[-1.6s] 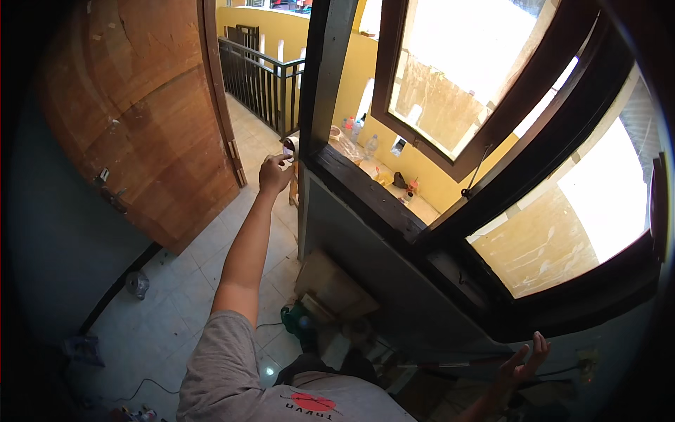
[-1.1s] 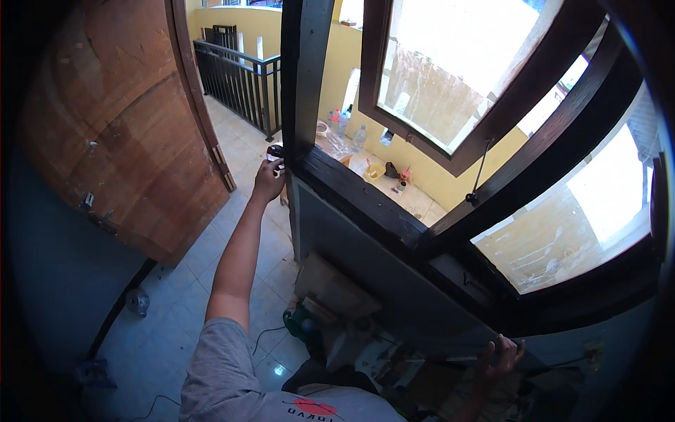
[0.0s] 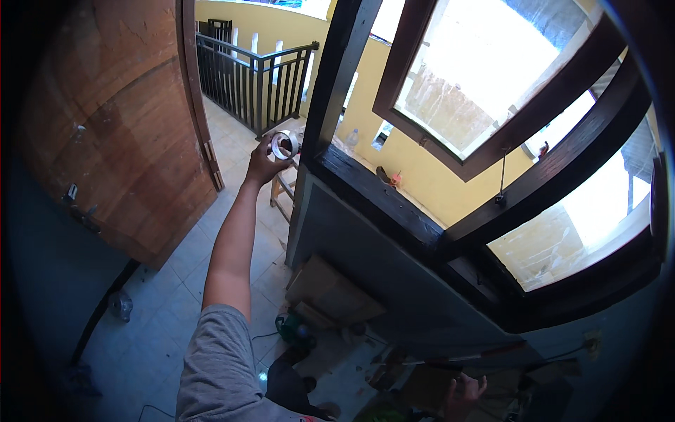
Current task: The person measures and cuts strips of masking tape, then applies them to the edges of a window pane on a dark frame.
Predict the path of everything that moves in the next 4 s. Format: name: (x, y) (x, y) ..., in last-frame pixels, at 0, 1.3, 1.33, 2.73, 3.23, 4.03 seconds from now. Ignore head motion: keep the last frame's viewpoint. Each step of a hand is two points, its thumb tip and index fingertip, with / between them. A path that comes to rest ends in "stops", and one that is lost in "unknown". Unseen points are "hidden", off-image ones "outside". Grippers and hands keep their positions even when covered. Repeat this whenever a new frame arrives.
roll of masking tape: (284, 146) outside outside outside outside outside
left hand: (291, 161)/(278, 133) outside outside outside outside outside
right hand: (453, 379)/(460, 373) outside outside outside outside (465, 414)/(462, 415)

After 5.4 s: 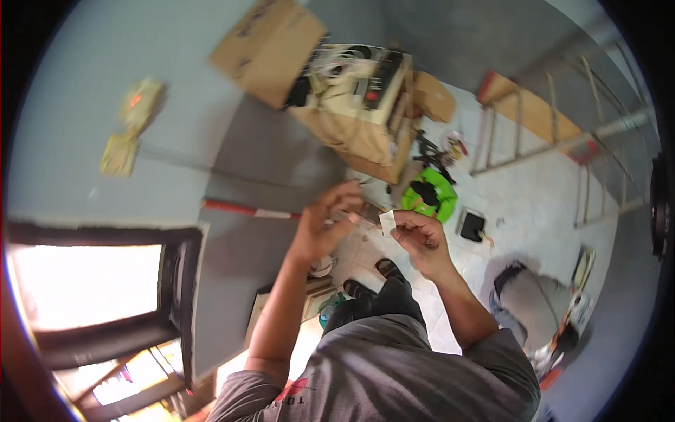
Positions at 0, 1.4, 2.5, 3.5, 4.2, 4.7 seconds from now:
strip of masking tape: (387, 222) (180, 308) (166, 281) (178, 304) (145, 295) (134, 308)
left hand: (357, 214)/(351, 183) (167, 328)/(163, 327) (165, 314)/(158, 319) (182, 339)/(177, 339) (198, 311)/(195, 310) (141, 339)/(138, 335)
right hand: (393, 237)/(387, 220) (201, 280)/(200, 276) (179, 244)/(178, 239) (176, 254)/(176, 252) (107, 294)/(100, 291) (129, 265)/(126, 257)

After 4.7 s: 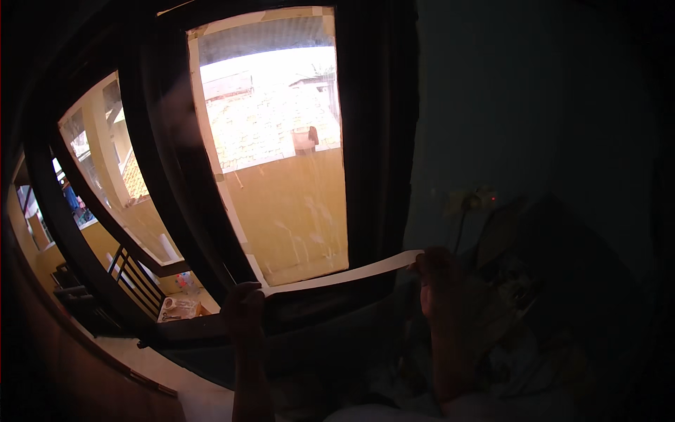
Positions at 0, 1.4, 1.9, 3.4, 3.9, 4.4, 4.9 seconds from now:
strip of masking tape: (340, 277) (343, 243) (362, 260) (365, 230) (362, 232) (351, 231) (357, 229)
left hand: (261, 291)/(258, 284) (349, 203)/(340, 173) (373, 223)/(364, 178) (360, 274)/(360, 271) (356, 281)/(371, 271) (344, 282)/(344, 266) (351, 299)/(352, 293)
right hand: (422, 258)/(423, 252) (351, 292)/(351, 285) (380, 221)/(374, 190) (359, 188)/(355, 179) (368, 176)/(363, 166) (356, 175)/(350, 169) (373, 154)/(370, 154)

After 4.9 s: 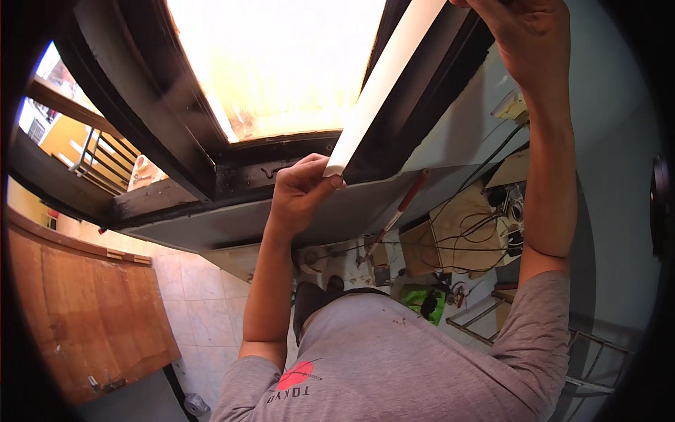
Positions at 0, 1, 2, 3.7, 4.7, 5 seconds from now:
strip of masking tape: (384, 78) (502, 116) (363, 87) (364, 99) stops
left hand: (343, 180)/(345, 171) (383, 191)/(383, 179) (342, 127)/(338, 125) (337, 128)/(333, 126) stops
right hand: outside (614, 67)/(596, 30) (394, 49)/(391, 44) (411, 78)/(411, 70) (407, 84)/(407, 77) (407, 81)/(407, 74)

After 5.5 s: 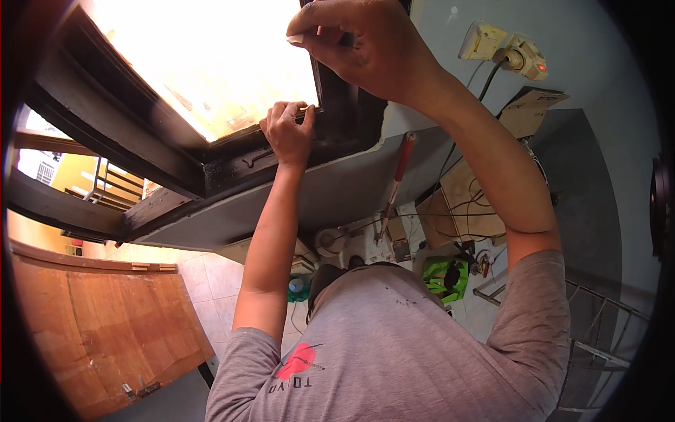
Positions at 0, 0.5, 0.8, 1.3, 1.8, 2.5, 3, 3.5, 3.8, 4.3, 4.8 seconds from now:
right hand: (300, 36)/(299, 30) (298, 66)/(296, 59) (307, 53)/(305, 47) (307, 41)/(305, 35) (318, 38)/(316, 32) (326, 38)/(326, 30) (332, 40)/(330, 34) (335, 47)/(331, 38) (336, 47)/(331, 37) (294, 45)/(290, 40) (294, 22)/(289, 15)

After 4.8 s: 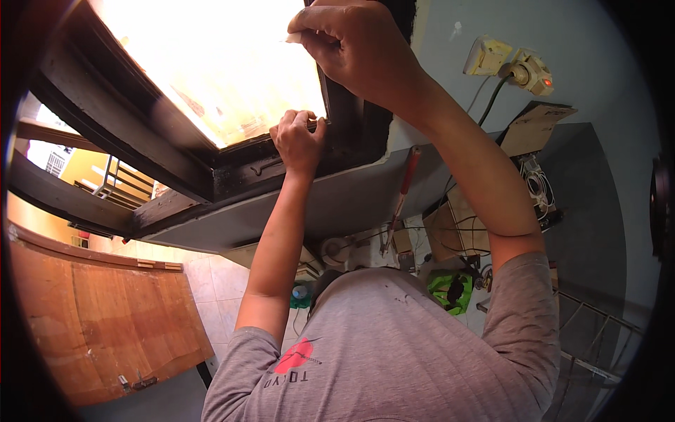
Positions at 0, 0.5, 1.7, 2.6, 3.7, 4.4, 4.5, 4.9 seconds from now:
strip of masking tape: (309, 79) (308, 81) (315, 87) (308, 71) (306, 52) stops
left hand: (320, 120)/(312, 120) (321, 119)/(307, 112) (317, 119)/(297, 80) (350, 148)/(340, 125) (296, 9)/outside (297, 8)/outside stops
right hand: (300, 39)/(295, 32) (296, 44)/(294, 36) (316, 51)/(308, 45) (299, 22)/(297, 14) outside/(310, 1) outside outside outside

